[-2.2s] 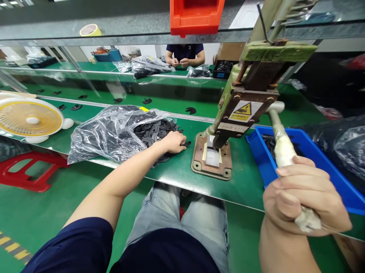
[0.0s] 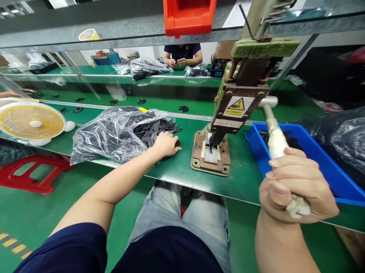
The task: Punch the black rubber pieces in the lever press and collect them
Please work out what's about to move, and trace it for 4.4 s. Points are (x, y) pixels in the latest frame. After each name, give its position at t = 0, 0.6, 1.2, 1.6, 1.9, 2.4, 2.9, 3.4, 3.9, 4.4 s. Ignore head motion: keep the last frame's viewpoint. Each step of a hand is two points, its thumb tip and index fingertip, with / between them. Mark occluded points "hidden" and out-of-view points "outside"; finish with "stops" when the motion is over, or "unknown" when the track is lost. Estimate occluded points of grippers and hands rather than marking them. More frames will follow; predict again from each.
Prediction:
tape-wrapped press lever: (277, 142) (277, 143) (277, 142) (276, 143) (276, 143) (276, 142) (307, 121) outside stops
curved black rubber piece: (210, 148) (210, 148) (210, 148) (210, 148) (210, 148) (210, 148) (210, 145) (203, 156) (202, 171) (209, 173)
curved black rubber piece: (176, 144) (187, 142) (187, 134) (200, 139) (204, 141) (203, 141) (204, 140) (197, 155) (200, 172) (206, 175)
left hand: (181, 148)/(177, 142) (186, 147)/(188, 141) (193, 137)/(188, 139) (204, 143)/(198, 142) (208, 144)/(200, 144) (208, 146)/(198, 145) (208, 145)/(202, 148) (200, 154)/(191, 158) (199, 164)/(193, 163) (209, 168)/(198, 174)

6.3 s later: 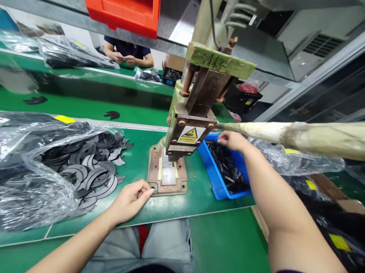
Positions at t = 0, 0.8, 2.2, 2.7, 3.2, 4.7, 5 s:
tape-wrapped press lever: (279, 133) (279, 133) hidden (232, 190) (229, 188) (227, 180) (228, 182)
small black clip: hidden (230, 170) (164, 163) stops
curved black rubber piece: hidden hidden hidden hidden (125, 143) (133, 149) (142, 157)
left hand: (151, 190)/(148, 195) (151, 191)/(148, 192) (156, 164)/(160, 161) (160, 165)/(167, 164) (117, 143)/(124, 137) (130, 148)/(134, 137) (143, 154)/(144, 148)
right hand: (218, 135)/(219, 134) (229, 172)/(226, 170) unknown

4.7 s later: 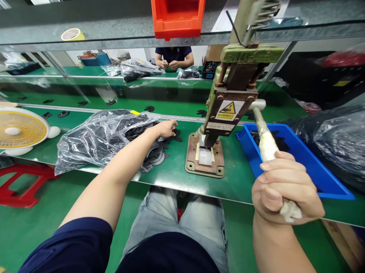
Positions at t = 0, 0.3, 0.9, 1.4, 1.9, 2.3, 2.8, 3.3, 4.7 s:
curved black rubber piece: (177, 136) (184, 142) (189, 145) (194, 144) (202, 147) stops
curved black rubber piece: hidden hidden (174, 132) (174, 132) (174, 132) (174, 132) (176, 133) (179, 135) (197, 143)
left hand: (174, 136)/(177, 127) (184, 141)/(185, 136) (190, 148)/(187, 146) (195, 143)/(189, 145) (205, 147)/(200, 147) (206, 147)/(203, 147) (175, 134)/(176, 132) (180, 139)/(175, 134) (200, 146)/(195, 144)

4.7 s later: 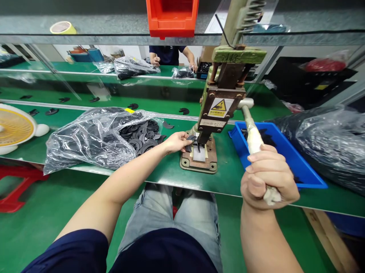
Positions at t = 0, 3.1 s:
tape-wrapped press lever: (254, 140) (299, 87)
curved black rubber piece: (199, 146) (194, 191)
curved black rubber piece: (191, 140) (197, 191)
left hand: (195, 142)/(190, 141) (200, 186)/(192, 182)
right hand: (251, 175)/(254, 179) (195, 195)/(195, 189)

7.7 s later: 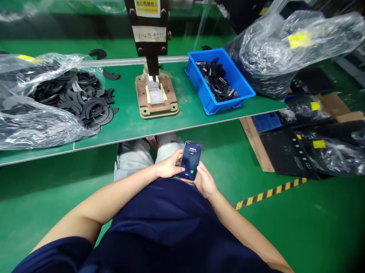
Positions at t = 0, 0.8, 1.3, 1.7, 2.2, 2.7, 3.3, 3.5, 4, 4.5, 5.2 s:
smartphone: (190, 161) (196, 166) (220, 201) hidden hidden hidden hidden hidden hidden hidden hidden
small black clip: hidden hidden hidden hidden hidden hidden hidden hidden (131, 69) (125, 84) (120, 74)
left hand: (188, 171)/(190, 154) (192, 156)/(190, 162) (202, 186)/(194, 181) (196, 198)/(191, 189) (201, 189)/(196, 187) (190, 177)/(185, 177) (162, 157)/(158, 166) (165, 153)/(160, 161) (160, 120)/(159, 107) (155, 123)/(155, 113) (154, 113)/(153, 111)
right hand: (196, 165)/(191, 159) (207, 163)/(187, 164) (221, 206)/(215, 201) (201, 209)/(201, 206) (194, 196)/(193, 191) unknown

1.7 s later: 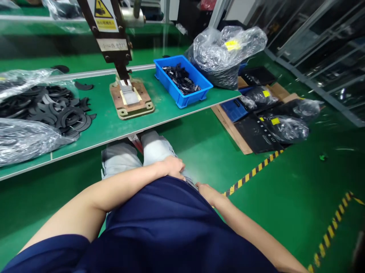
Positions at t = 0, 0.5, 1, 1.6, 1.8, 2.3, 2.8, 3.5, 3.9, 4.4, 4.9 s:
tape-wrapped press lever: (137, 8) (137, 8) (137, 8) (137, 8) (137, 8) (137, 8) (137, 8) (137, 8) outside (151, 33) (156, 43)
small black clip: hidden hidden hidden hidden hidden (100, 62) (97, 74) (92, 67) (110, 65) (109, 64) (109, 61)
left hand: (186, 180)/(180, 174) (188, 171)/(183, 171) (176, 163)/(172, 165) (148, 152)/(146, 162) (149, 147)/(146, 156) (136, 112)/(133, 101) (133, 116)/(131, 107) (130, 107)/(130, 108) (124, 86)/(125, 88) (127, 87)/(131, 90) (83, 86)/(87, 78)
right hand: (192, 191)/(193, 190) (183, 180)/(183, 178) unknown

